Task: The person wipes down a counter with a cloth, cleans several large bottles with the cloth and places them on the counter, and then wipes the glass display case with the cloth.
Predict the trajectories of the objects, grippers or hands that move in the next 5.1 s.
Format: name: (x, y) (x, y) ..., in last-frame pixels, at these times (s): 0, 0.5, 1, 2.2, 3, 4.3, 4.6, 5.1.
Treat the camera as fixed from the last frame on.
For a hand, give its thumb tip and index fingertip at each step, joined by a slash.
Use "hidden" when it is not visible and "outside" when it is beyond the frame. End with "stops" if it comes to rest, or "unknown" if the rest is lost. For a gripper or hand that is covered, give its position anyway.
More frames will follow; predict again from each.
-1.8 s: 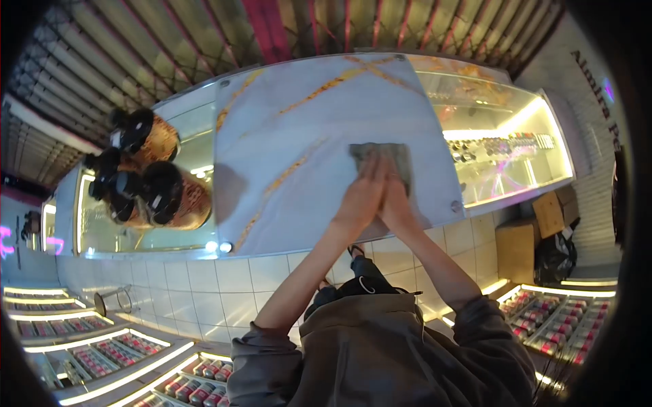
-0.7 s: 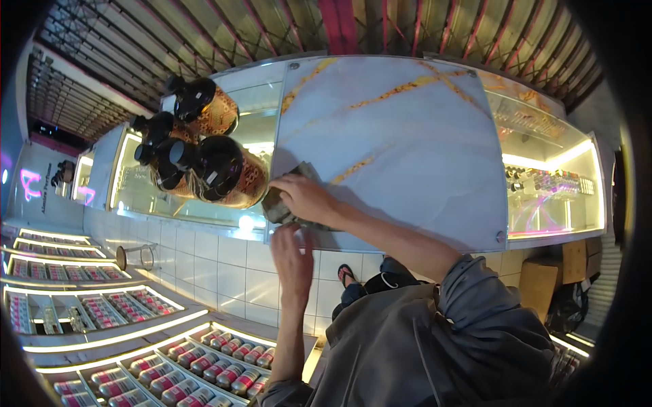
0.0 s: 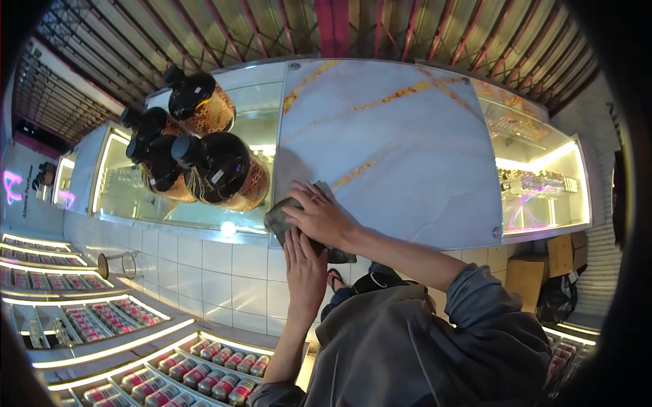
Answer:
grey-green cleaning cloth: (304, 222) (309, 179) (443, 131) (349, 82) (482, 172) (207, 84) (194, 112) (191, 119)
large dark bottle with patterned label: (226, 173) (226, 173) (226, 173) (226, 173) (226, 173) (226, 173) (225, 155) (228, 156)
left hand: (322, 251)/(305, 233) (318, 184)/(300, 166) (453, 141)/(448, 119) (350, 77)/(348, 70) (483, 173)/(487, 159) (241, 197)/(192, 188) (242, 186)/(177, 178) (250, 183)/(194, 168)
right hand: (292, 217)/(286, 205) (294, 155)/(293, 148) (451, 118)/(452, 117) (342, 64)/(345, 66) (486, 161)/(486, 156) (217, 76)/(209, 62) (206, 113)/(197, 109) (212, 127)/(201, 120)

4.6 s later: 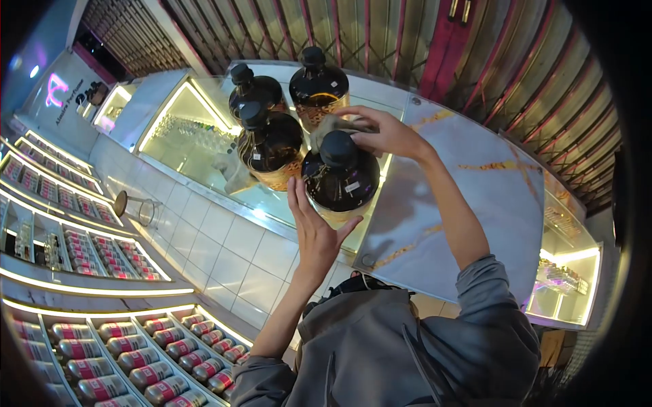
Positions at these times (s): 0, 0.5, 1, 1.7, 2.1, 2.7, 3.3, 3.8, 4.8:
grey-green cleaning cloth: (336, 127) (333, 132) (361, 172) (339, 199) (342, 198) (341, 200) (335, 204) (343, 193) (342, 199)
large dark bottle with patterned label: (341, 178) (340, 179) (341, 194) (332, 198) stops
left hand: (355, 216)/(298, 184) (358, 215)/(305, 176) (341, 238)/(298, 190) (346, 239)/(297, 194) (323, 239)/(289, 178) (324, 241)/(302, 175) (347, 238)/(298, 193) (321, 237)/(308, 178) (324, 239)/(305, 178)
right hand: (351, 135)/(339, 125) (354, 152)/(342, 138) (356, 205)/(359, 186) (328, 231)/(335, 209) (348, 223)/(359, 197) (338, 214)/(354, 185) (332, 222)/(346, 196) (339, 217)/(351, 190) (336, 221)/(351, 198)

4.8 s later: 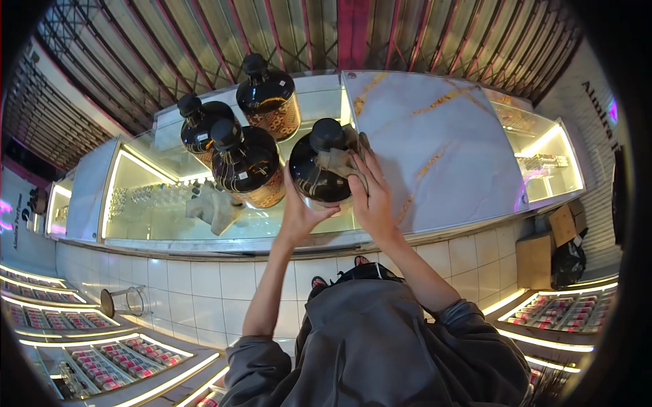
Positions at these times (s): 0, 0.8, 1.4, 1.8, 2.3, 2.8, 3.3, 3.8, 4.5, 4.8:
grey-green cleaning cloth: (344, 160) (305, 223) (332, 154) (333, 144) (329, 154) (394, 197) (372, 223) (377, 204) (378, 216) (369, 223)
large dark bottle with patterned label: (325, 166) (326, 166) (321, 170) (326, 162) (324, 162) (328, 164) (332, 175) (328, 177) (332, 178) (333, 178)
left hand: (337, 209)/(293, 163) (341, 220)/(305, 193) (344, 204)/(289, 167) (335, 185)/(284, 142) (344, 203)/(286, 162) (330, 208)/(284, 158) (347, 227)/(304, 182) (309, 217)/(287, 188) (296, 214)/(289, 179) (332, 219)/(299, 173)
right hand: (348, 181)/(351, 155) (319, 238)/(321, 225) (330, 152)/(321, 122) (333, 150)/(329, 122) (326, 155)/(318, 126) (383, 184)/(378, 153) (371, 204)/(368, 174) (371, 197)/(381, 163) (358, 222)/(367, 169) (348, 226)/(369, 168)

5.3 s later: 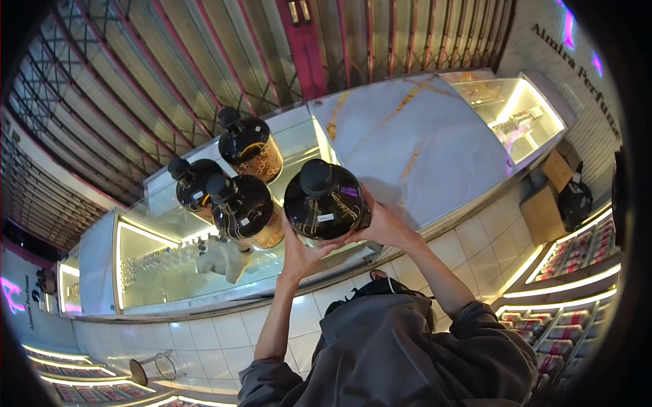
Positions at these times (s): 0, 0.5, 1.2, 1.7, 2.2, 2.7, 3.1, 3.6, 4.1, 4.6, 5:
grey-green cleaning cloth: (365, 219) (448, 241) (525, 174) (507, 127) (491, 100) (483, 95) (483, 98) (483, 101) (500, 108) (468, 180) (399, 238)
large dark bottle with patterned label: (324, 201) (402, 200) (503, 146) (487, 105) (471, 82) (462, 77) stops
left hand: (337, 245)/(293, 202) (407, 255)/(357, 202) (503, 187)/(477, 148) unknown
right hand: (350, 244)/(353, 182) (423, 251)/(428, 178) (515, 181)/(507, 139) (500, 129)/(488, 95) (487, 106)/(472, 77) (478, 102)/(463, 73) (478, 104)/(464, 76) (477, 105)/(466, 78) (496, 105)/(490, 95) (471, 181)/(459, 165) (407, 235)/(391, 224)

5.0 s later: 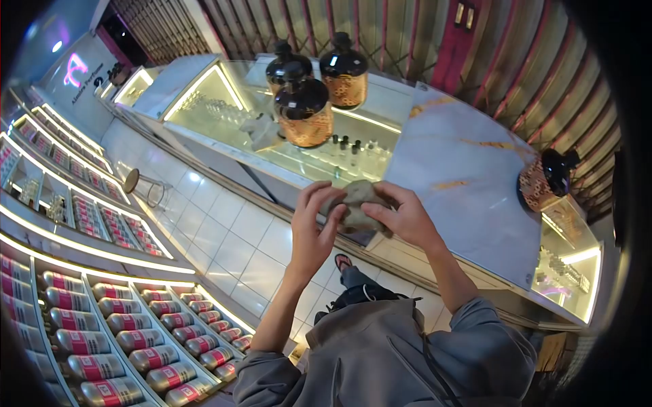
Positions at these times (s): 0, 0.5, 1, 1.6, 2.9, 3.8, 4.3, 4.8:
grey-green cleaning cloth: (357, 207) (337, 96) (312, 83) (318, 106) (285, 118) (278, 85) hidden hidden
large dark bottle with patterned label: (304, 112) (304, 112) (303, 114) (313, 121) (309, 121) (311, 123) (303, 124) (300, 123)
left hand: (340, 209)/(341, 191) (285, 138)/(260, 112) (296, 133)/(270, 97) (291, 136)/(273, 97) (289, 136)/(278, 105) (285, 136)/(268, 101) (295, 83)/(310, 84) (284, 80)/(294, 80)
right hand: (364, 212)/(363, 195) (373, 73)/(370, 71) (312, 68)/(306, 68) (310, 109)/(317, 99) (281, 123)/(280, 119) (279, 77)/(280, 81) (277, 86)/(277, 75) (279, 84)/(281, 76)

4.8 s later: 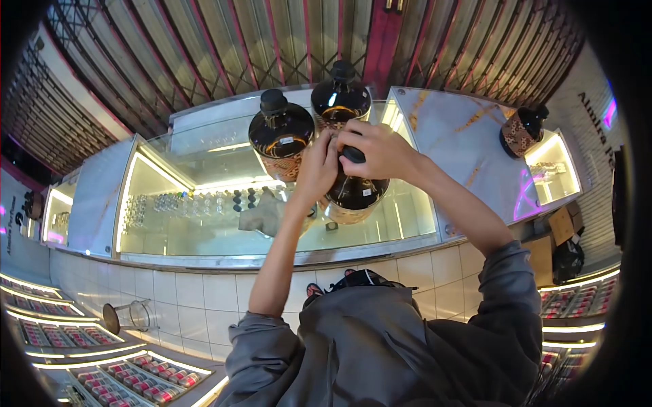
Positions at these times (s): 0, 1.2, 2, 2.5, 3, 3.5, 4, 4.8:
grey-green cleaning cloth: hidden (334, 242) (323, 236) (322, 240) (317, 241) (321, 241) (327, 238) (319, 231)
left hand: (334, 146)/(342, 140) (345, 221)/(310, 200) (358, 215)/(318, 164) (352, 221)/(319, 171) (345, 228)/(324, 181) (344, 229)/(320, 189) (347, 227)/(323, 186) (338, 227)/(299, 188)
right hand: (345, 157)/(346, 146) (367, 163)/(354, 143) (351, 150)/(349, 137) (362, 159)/(366, 128) (367, 224)/(375, 166) (361, 225)/(379, 164) (363, 225)/(377, 165) (404, 178)/(394, 146)

